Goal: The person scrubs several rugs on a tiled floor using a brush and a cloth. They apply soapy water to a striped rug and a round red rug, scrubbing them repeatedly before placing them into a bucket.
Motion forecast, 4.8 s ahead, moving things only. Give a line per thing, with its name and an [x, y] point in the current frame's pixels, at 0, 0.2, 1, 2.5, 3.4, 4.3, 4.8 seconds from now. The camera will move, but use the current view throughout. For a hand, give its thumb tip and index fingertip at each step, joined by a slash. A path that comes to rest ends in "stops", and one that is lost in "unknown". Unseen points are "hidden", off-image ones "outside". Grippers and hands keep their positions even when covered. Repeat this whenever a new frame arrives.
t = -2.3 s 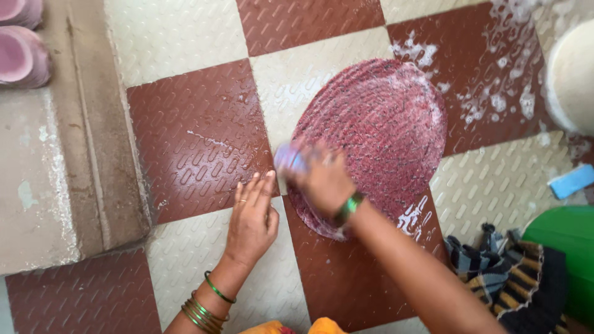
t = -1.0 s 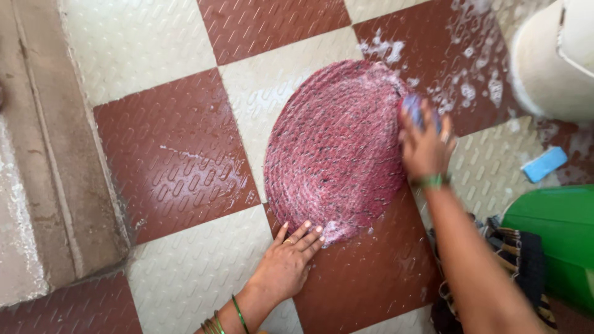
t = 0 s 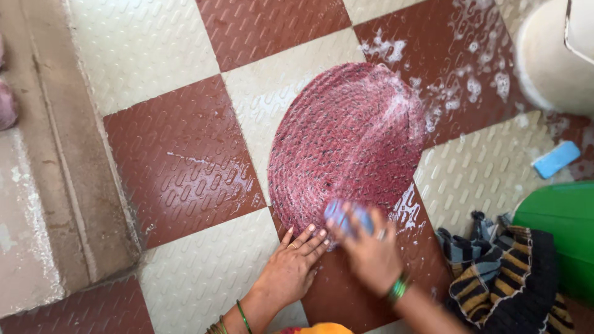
blue and pink scrub brush: [348, 219] [403, 110] [337, 197] [358, 111] [417, 136] [330, 190] [318, 150]
left hand: [314, 271]/[325, 242] [315, 273]/[326, 243] [312, 274]/[326, 246] [310, 277]/[324, 248] [308, 278]/[326, 249] [309, 268]/[309, 233] [307, 270]/[310, 233]
right hand: [354, 235]/[331, 212] [387, 136]/[387, 110] [351, 208]/[339, 180] [349, 145]/[356, 123] [407, 160]/[405, 131] [349, 202]/[333, 190] [338, 167]/[335, 151]

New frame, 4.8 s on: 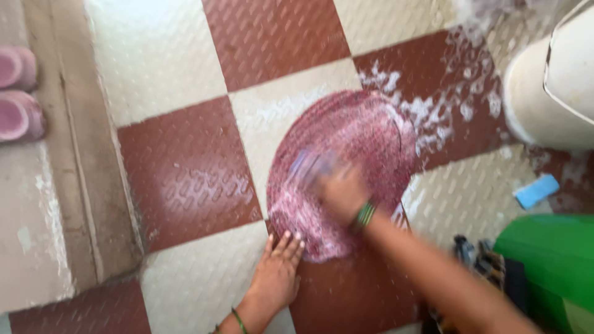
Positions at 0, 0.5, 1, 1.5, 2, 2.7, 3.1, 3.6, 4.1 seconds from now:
blue and pink scrub brush: [312, 167] [346, 192] [351, 228] [359, 216] [336, 185] [292, 180] [283, 177] [361, 102] [367, 134]
left hand: [296, 281]/[300, 245] [297, 284]/[297, 246] [292, 285]/[304, 256] [293, 287]/[305, 258] [311, 267]/[282, 222] [307, 260]/[287, 221] [306, 256]/[287, 218] stops
right hand: [330, 184]/[328, 169] [354, 200]/[354, 184] [360, 245]/[341, 228] [373, 233]/[348, 212] [351, 207]/[344, 192] [341, 146]/[349, 136] [321, 149]/[324, 135] [345, 138]/[351, 131] [357, 182]/[351, 163]

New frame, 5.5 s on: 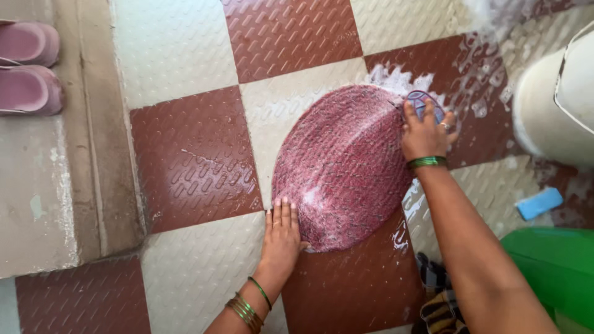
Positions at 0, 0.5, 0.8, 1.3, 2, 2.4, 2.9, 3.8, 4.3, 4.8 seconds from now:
oval red braided rug: [345, 167] [345, 167] [345, 167] [345, 167] [345, 167] [345, 167] [345, 167] [345, 167] [348, 182] [368, 193]
blue and pink scrub brush: [424, 107] [358, 152] [378, 126] [337, 227] [411, 123] [384, 135] [321, 234] [452, 174] [466, 200] [464, 181]
left hand: [305, 248]/[289, 208] [305, 245]/[291, 205] [304, 238]/[290, 202] [305, 243]/[291, 203] [304, 237]/[289, 197] [306, 240]/[293, 201] [278, 214]/[278, 185] [322, 245]/[325, 219] [325, 238]/[330, 230] [307, 115]/[325, 115]
right hand: [378, 156]/[382, 133] [367, 190]/[368, 167] [363, 187]/[362, 164] [352, 228]/[340, 209] [393, 147]/[389, 126] [381, 159]/[375, 141] [337, 242]/[310, 230] [439, 189]/[445, 168] [348, 255]/[338, 213] [423, 199]/[417, 185]

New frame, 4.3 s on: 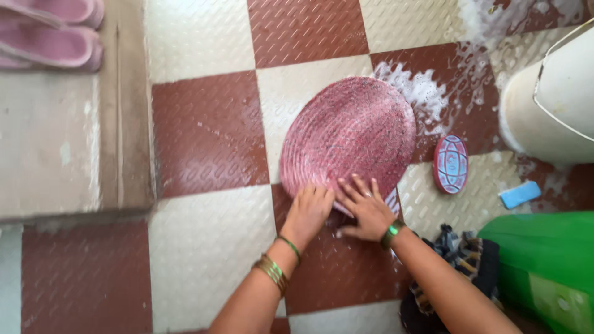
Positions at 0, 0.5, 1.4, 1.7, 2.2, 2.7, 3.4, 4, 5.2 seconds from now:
oval red braided rug: [348, 146] [369, 145] [354, 112] [351, 116] [327, 156] stops
blue and pink scrub brush: [451, 164] [451, 156] [450, 145] [434, 148] [311, 190] [306, 205] [389, 125] [327, 131] [358, 80]
left hand: [324, 202]/[328, 194] [321, 56]/[336, 57] [347, 190]/[360, 169] [349, 185]/[358, 176] [286, 224]/[280, 191] [282, 221]/[276, 174] [278, 220]/[274, 175] [283, 219]/[277, 173] [282, 214]/[275, 171]
right hand: [344, 224]/[336, 185] [414, 159]/[409, 148] [427, 158]/[446, 132] [413, 159]/[433, 133] [318, 202]/[312, 184] [317, 213]/[308, 197] [371, 146]/[368, 127] [323, 142]/[325, 126] [341, 104]/[342, 97]

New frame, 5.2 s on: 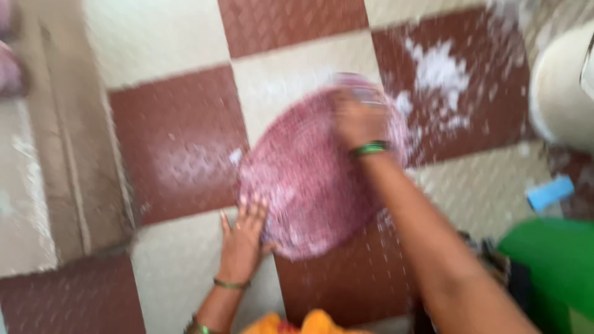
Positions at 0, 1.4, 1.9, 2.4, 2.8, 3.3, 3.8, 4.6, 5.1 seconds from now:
oval red braided rug: [321, 173] [321, 173] [321, 173] [331, 181] [352, 161] [358, 173] [324, 188] stops
blue and pink scrub brush: [357, 91] [314, 246] [385, 169] [402, 145] [430, 133] [376, 236] [386, 205] [383, 143] [311, 186]
left hand: [277, 251]/[266, 203] [278, 257]/[266, 206] [282, 258]/[269, 209] [281, 241]/[281, 192] [285, 162]/[279, 144] [353, 155]/[364, 135] [347, 275]/[345, 214] [313, 280]/[302, 229] [307, 269]/[273, 217]
right hand: [339, 121]/[339, 111] [331, 256]/[315, 229] [367, 190]/[369, 170] [386, 163]/[384, 139] [414, 158]/[410, 131] [370, 256]/[359, 227] [377, 234]/[374, 212] [370, 178]/[371, 152] [319, 202]/[310, 176]

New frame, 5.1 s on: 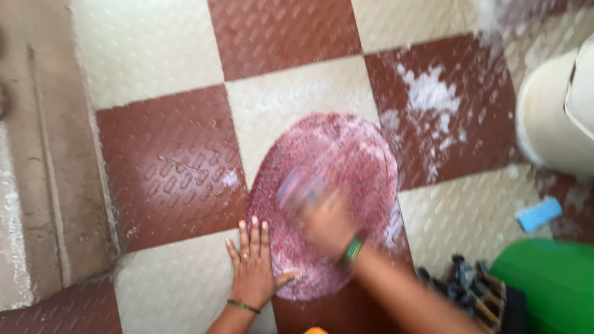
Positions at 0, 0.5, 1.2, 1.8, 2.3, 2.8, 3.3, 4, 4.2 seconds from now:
blue and pink scrub brush: [302, 189] [278, 159] [268, 171] [351, 131] [377, 132] [357, 225] [357, 233] [357, 197] [375, 117]
left hand: [298, 274]/[262, 221] [299, 269]/[264, 221] [300, 265]/[264, 216] [300, 256]/[262, 209] [301, 257]/[263, 210] [310, 274]/[283, 224] [314, 277]/[301, 236] [313, 281]/[300, 239] [312, 282]/[299, 241]
right hand: [310, 205]/[301, 178] [295, 165]/[294, 140] [291, 163]/[288, 142] [345, 159]/[338, 133] [363, 161]/[358, 133] [358, 235]/[350, 215] [355, 245]/[339, 223] [364, 217]/[344, 198] [366, 160]/[358, 130]

